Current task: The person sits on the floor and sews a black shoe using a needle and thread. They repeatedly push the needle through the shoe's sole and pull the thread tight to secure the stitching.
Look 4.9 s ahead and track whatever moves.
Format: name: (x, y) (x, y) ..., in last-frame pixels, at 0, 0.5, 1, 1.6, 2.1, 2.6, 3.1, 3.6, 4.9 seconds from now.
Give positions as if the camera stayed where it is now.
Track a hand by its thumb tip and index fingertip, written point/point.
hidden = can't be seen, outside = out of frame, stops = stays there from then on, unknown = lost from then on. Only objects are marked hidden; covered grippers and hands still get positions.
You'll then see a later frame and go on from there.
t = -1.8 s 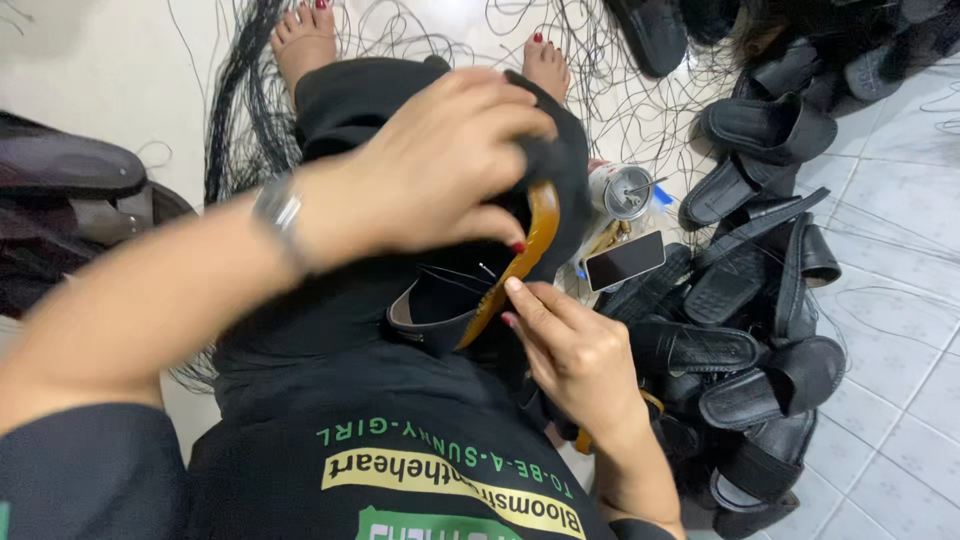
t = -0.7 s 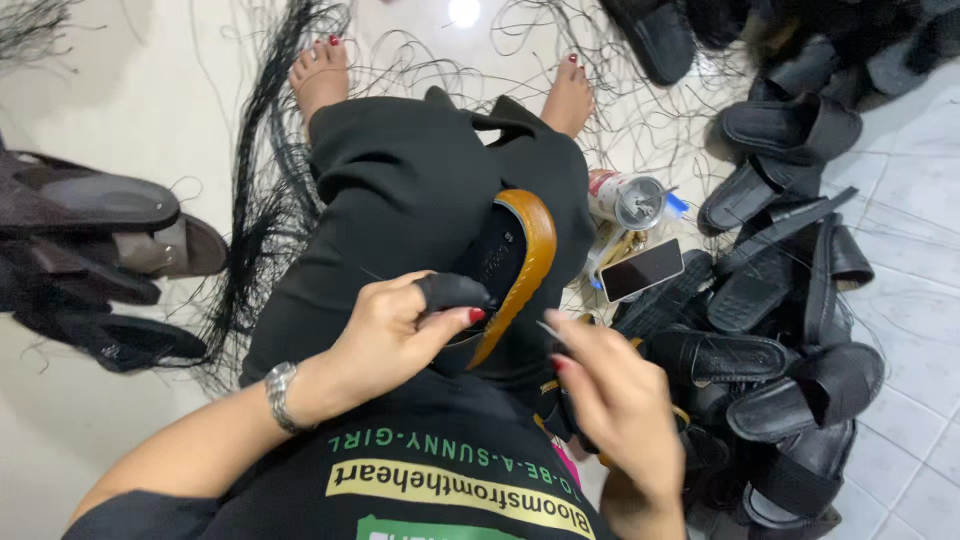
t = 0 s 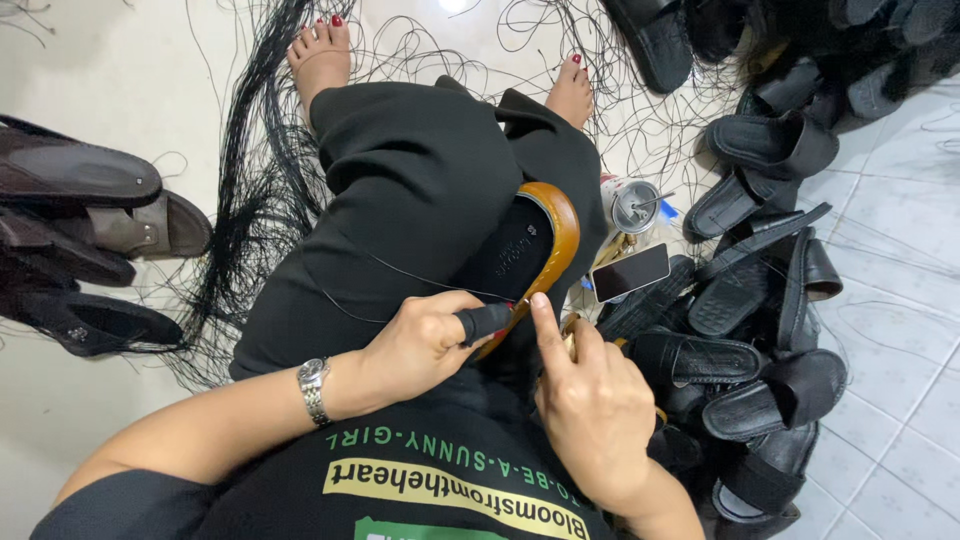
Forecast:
black sandal with tan sole: (514, 270) (522, 269) (506, 272) (506, 278) (500, 277) (489, 282) (499, 275) (507, 270) (515, 295)
wooden-handled sewing awl: (567, 327) (542, 308) (546, 313) (593, 343) (607, 339) (864, 432) (568, 342) (542, 429) (566, 309)
black stitching thread: (420, 279) (419, 279) (505, 310) (519, 317) (521, 311) (441, 269) (516, 305) (484, 346) (459, 283)
left hand: (492, 335)/(501, 320) (482, 333)/(484, 323) (491, 331)/(504, 315) (503, 308)/(515, 272) (494, 322)/(486, 303) (72, 89)/(52, 136) (497, 292)/(457, 298) (507, 335)/(459, 329) (569, 262)/(541, 205)
right hand: (564, 361)/(539, 297) (558, 324)/(535, 296) (549, 335)/(539, 301) (545, 345)/(547, 342) (572, 341)/(559, 337) (914, 431)/(902, 449) (523, 310)/(523, 319) (502, 422)/(489, 399) (578, 347)/(550, 290)

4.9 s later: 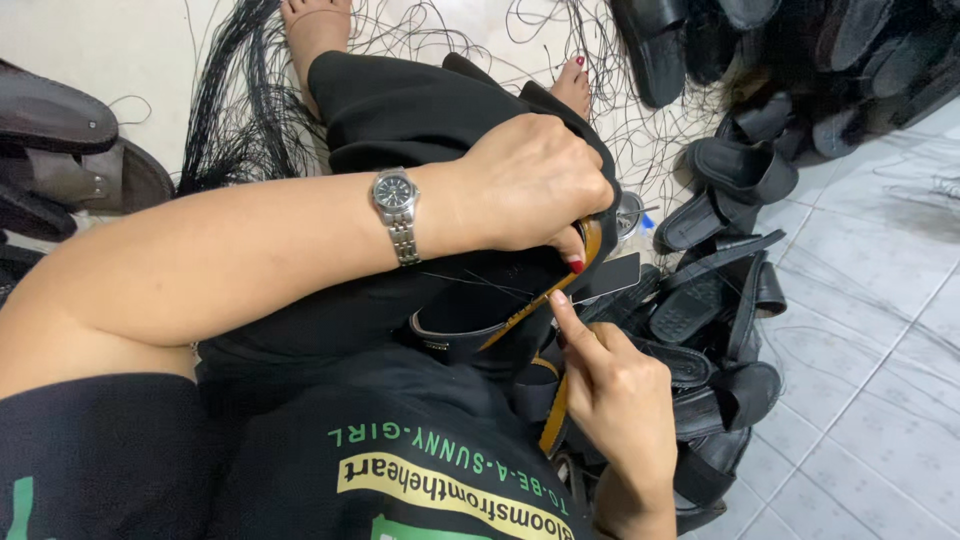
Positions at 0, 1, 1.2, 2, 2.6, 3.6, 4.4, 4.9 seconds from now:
black sandal with tan sole: (507, 293) (521, 275) (512, 272) (510, 277) (509, 276) (488, 276) (502, 272) (523, 302)
wooden-handled sewing awl: (570, 315) (563, 318) (554, 313) (587, 359) (627, 341) (827, 452) (574, 327) (648, 330)
black stitching thread: (465, 279) (515, 308) (517, 306) (532, 318) (540, 314) (475, 271) (535, 301) (540, 350)
left hand: (576, 269)/(557, 210) (517, 377)/(521, 372) (504, 320)/(513, 312) (519, 306)/(535, 270) (520, 305)/(525, 292) outside (519, 271)/(474, 285) (459, 348)/(451, 314)
right hand: (577, 352)/(557, 295) (566, 334)/(567, 309) (546, 328)/(552, 309) (539, 340)/(547, 325) (589, 337)/(588, 347) (883, 479)/(877, 480) (538, 294)/(543, 297) (609, 309)/(645, 261)

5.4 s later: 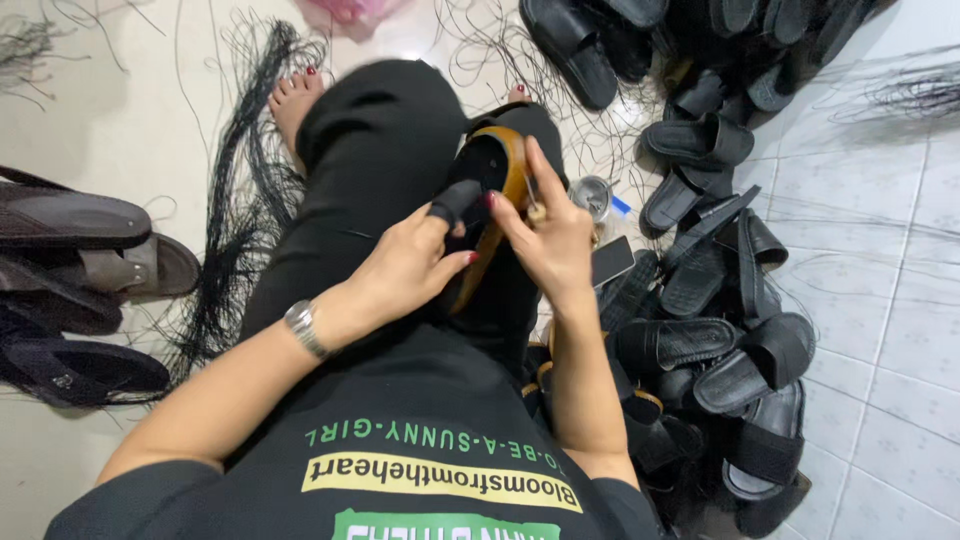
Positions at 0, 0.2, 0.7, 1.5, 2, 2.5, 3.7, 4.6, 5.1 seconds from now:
black sandal with tan sole: (483, 218) (486, 222) (475, 228) (486, 251) (483, 243) (498, 215) (490, 248) (474, 258) (485, 251)
wooden-handled sewing awl: (535, 212) (508, 346) (547, 250) (544, 248) (530, 237) (522, 240) (567, 268) (774, 318) (548, 268)
black stitching thread: (360, 234) (473, 280) (403, 245) (456, 215) (456, 215) (477, 206) (510, 255) (538, 282) (499, 251)
left hand: (468, 258)/(460, 220) (492, 268)/(459, 267) (103, 101)/(110, 110) (535, 218)/(503, 165) (528, 213)/(498, 172) (469, 247)/(482, 249) (497, 244)/(488, 230) unknown
right hand: (498, 208)/(525, 152) (481, 338)/(470, 313) (541, 266)/(514, 229) (548, 278)/(528, 233) (528, 268)/(519, 227) (541, 260)/(528, 229) (524, 272)/(526, 275) (835, 304)/(836, 310) (507, 251)/(513, 253)

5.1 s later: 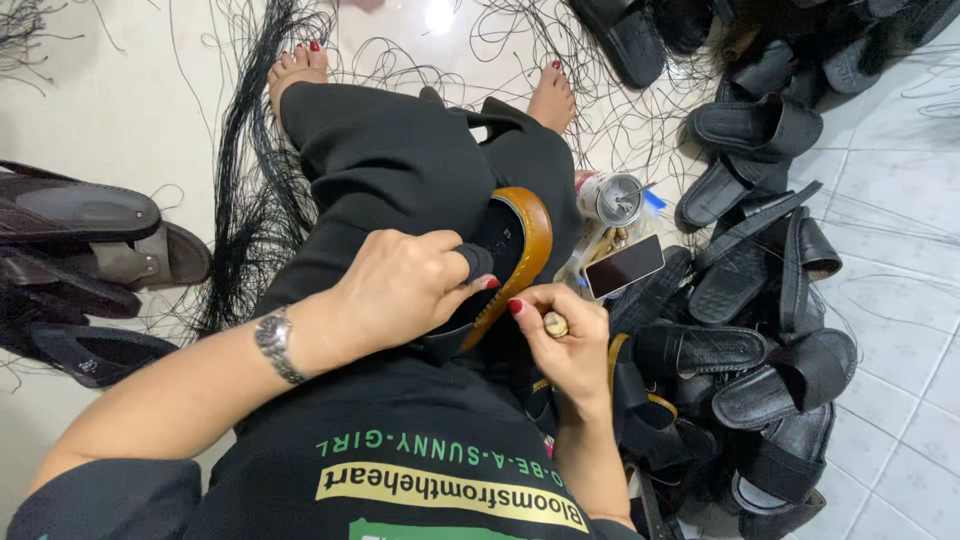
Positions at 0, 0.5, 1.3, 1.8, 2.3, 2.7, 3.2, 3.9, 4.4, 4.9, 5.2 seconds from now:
black sandal with tan sole: (495, 270) (500, 251) (492, 288) (507, 287) (515, 268) (502, 262) (500, 267) (498, 267) (498, 268) (503, 264) (497, 258)
wooden-handled sewing awl: (555, 324) (533, 400) (576, 316) (553, 296) (534, 297) (524, 291) (556, 306) (520, 291) (578, 324) (567, 317) (553, 301)
black stitching thread: (502, 295) (474, 320) (477, 279) (477, 279) (488, 292) (491, 288) (516, 290) (488, 290) (520, 297) (377, 298) (368, 296)
left hand: (485, 282)/(444, 289) (506, 318)/(468, 304) (528, 258)/(495, 209) (549, 253)/(516, 205) (492, 287)/(447, 294) (465, 317)/(483, 316) (477, 291)/(478, 275) (467, 301)/(463, 289) (479, 297)/(485, 280) (485, 315)/(466, 318) (478, 309)/(463, 315)
right hand: (511, 300)/(516, 304) (491, 398)/(480, 377) (571, 339)/(535, 276) (558, 322)/(534, 276) (538, 320)/(537, 285) (535, 313)/(528, 286) (579, 341)/(560, 296) (531, 313)/(529, 288) (591, 353)/(571, 303) (558, 354)/(531, 283) (560, 334)/(519, 273)

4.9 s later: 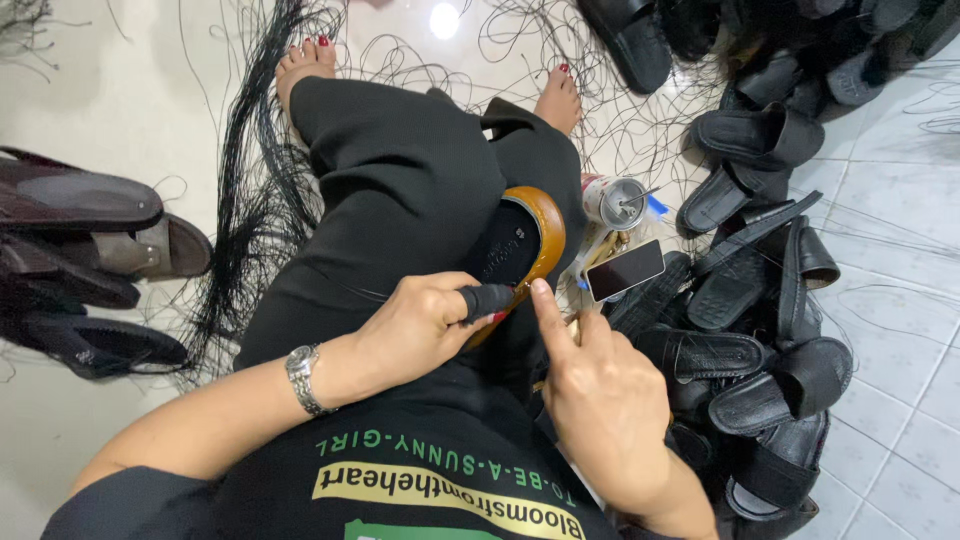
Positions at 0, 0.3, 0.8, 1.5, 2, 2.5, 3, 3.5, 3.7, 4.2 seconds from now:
black sandal with tan sole: (507, 267) (500, 261) (494, 273) (507, 270) (506, 281) (504, 281) (506, 278) (491, 282) (491, 282) (475, 242)
wooden-handled sewing awl: (573, 321) (559, 304) (531, 293) (590, 356) (599, 357) (620, 357) (638, 373) (769, 366) (905, 425) (535, 281)
black stitching thread: (382, 295) (374, 294) (484, 268) (548, 320) (528, 319) (534, 327) (539, 334) (475, 272) (446, 259) (440, 237)
left hand: (491, 316)/(472, 319) (485, 310)/(469, 315) (474, 286)/(472, 279) (501, 349)/(510, 268) (501, 297)/(527, 237) (507, 300)/(519, 253) (488, 306)/(485, 291) (238, 134)/(185, 184) (122, 99)/(75, 81) (431, 333)/(417, 334)
right hand: (562, 357)/(539, 286) (565, 337)/(527, 275) (531, 316)/(526, 291) (607, 394)/(595, 339) (539, 345)/(546, 338) (567, 357)/(571, 360) (608, 376)/(584, 378) (841, 362)/(862, 390) (890, 394)/(952, 415) (514, 244)/(526, 196)

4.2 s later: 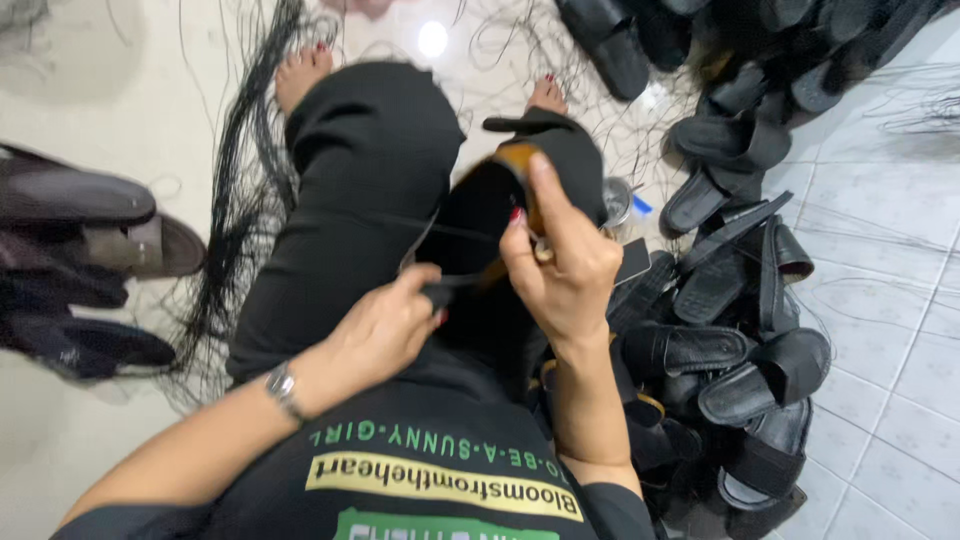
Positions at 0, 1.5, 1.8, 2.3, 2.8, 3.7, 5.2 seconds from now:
black sandal with tan sole: (480, 225) (509, 238) (509, 238) (523, 237) (527, 231) (510, 239) (501, 249)
wooden-handled sewing awl: (542, 249) (556, 293) (552, 279) (555, 285) (534, 260) (578, 321) (802, 440)
black stitching thread: (442, 229) (450, 240) (453, 240) hidden hidden (538, 281) (446, 247)
left hand: (437, 319)/(423, 321) (137, 90)/(113, 81) (372, 202)/(298, 160) (511, 260)/(492, 235) (510, 268)/(483, 229) (495, 272)/(510, 255) unknown
right hand: (521, 217)/(533, 167) (563, 321)/(549, 281) (559, 302)/(540, 261) (559, 323)/(546, 264) (530, 289)/(530, 254) (587, 353)/(575, 302) (846, 415)/(890, 443)

